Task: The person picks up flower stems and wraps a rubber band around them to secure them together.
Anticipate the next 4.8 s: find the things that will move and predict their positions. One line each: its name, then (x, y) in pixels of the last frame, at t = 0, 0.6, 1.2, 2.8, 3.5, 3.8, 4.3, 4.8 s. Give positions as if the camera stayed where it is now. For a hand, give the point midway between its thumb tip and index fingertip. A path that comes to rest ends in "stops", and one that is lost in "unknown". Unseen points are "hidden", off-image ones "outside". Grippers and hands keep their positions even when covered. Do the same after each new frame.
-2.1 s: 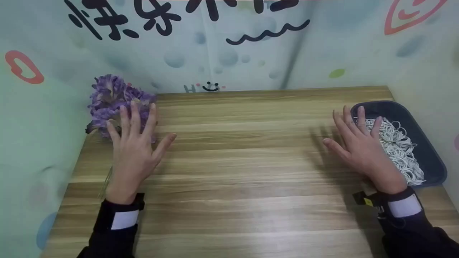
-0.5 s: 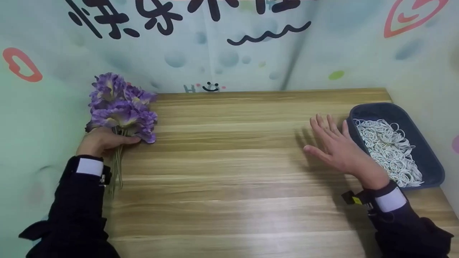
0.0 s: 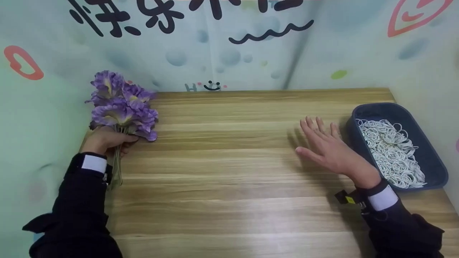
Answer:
bunch of purple flowers: (122, 118) (118, 104) (129, 100) (225, 120) (221, 119) (221, 118) (218, 117) (214, 115)
left hand: (135, 138) (137, 113) (153, 105) unknown

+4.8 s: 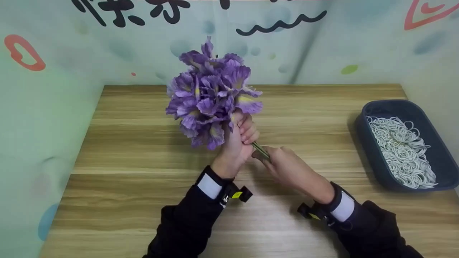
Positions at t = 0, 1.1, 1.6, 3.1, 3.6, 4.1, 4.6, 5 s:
bunch of purple flowers: (221, 110) (219, 109) (219, 110) (210, 117) (210, 117) (209, 118) (209, 116) (208, 112)
left hand: (238, 113) (235, 113) (234, 115) (226, 114) unknown
right hand: (255, 153) (255, 156) (261, 161) (377, 133) (378, 136) (381, 135) (388, 131) (386, 121)

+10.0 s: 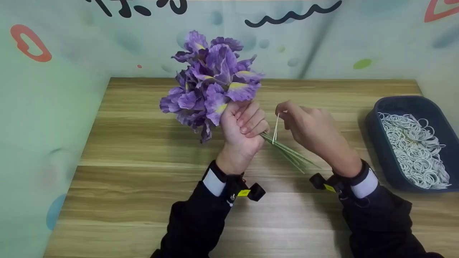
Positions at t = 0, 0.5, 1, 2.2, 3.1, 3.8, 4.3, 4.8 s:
bunch of purple flowers: (222, 97) (209, 98) (196, 97) (190, 99) (197, 98) (202, 96) (213, 93) (213, 93)
white rubber band: (275, 133) (265, 135) (252, 138) (250, 132) (255, 131) (263, 129) (273, 131) (272, 133)
left hand: (241, 105) (229, 102) (216, 101) (212, 99) (218, 99) (223, 100) (234, 104) (234, 104)
right hand: (278, 110) (261, 129) (252, 144) (254, 147) (259, 141) (279, 121) (288, 106) (274, 112)

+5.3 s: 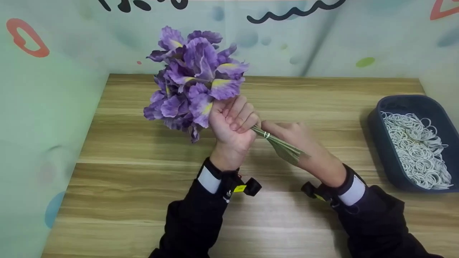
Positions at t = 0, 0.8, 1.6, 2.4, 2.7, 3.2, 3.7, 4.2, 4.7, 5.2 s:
bunch of purple flowers: (208, 93) (196, 96) (184, 95) (184, 95) (182, 94) (184, 94) (182, 93) (179, 93) (181, 91) (185, 89)
white rubber band: (266, 135) hidden (248, 128) (250, 125) (254, 122) (259, 119) (258, 119) (256, 119) (254, 121) (254, 128)
left hand: (228, 104) (217, 104) (206, 100) (204, 99) (204, 99) (207, 98) (206, 98) (204, 95) stops

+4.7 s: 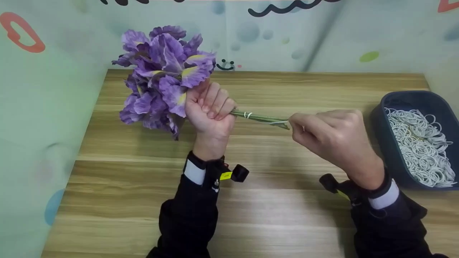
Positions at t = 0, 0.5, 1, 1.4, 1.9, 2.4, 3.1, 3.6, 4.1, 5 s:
bunch of purple flowers: (180, 87) (184, 85) (192, 82) (204, 79) (217, 82) (214, 83) (206, 89) (204, 88) stops
white rubber band: (255, 118) (255, 125) (260, 131) (266, 139) (272, 142) (268, 139) (267, 131) (266, 130) (262, 130) (261, 130)
left hand: (202, 89) (204, 90) (212, 93) (222, 94) (236, 98) (231, 96) (226, 95) stops
right hand: (297, 117) (291, 134) (288, 134) (284, 138) (278, 132) (276, 126) (272, 117) (267, 117) (262, 130) (266, 136)

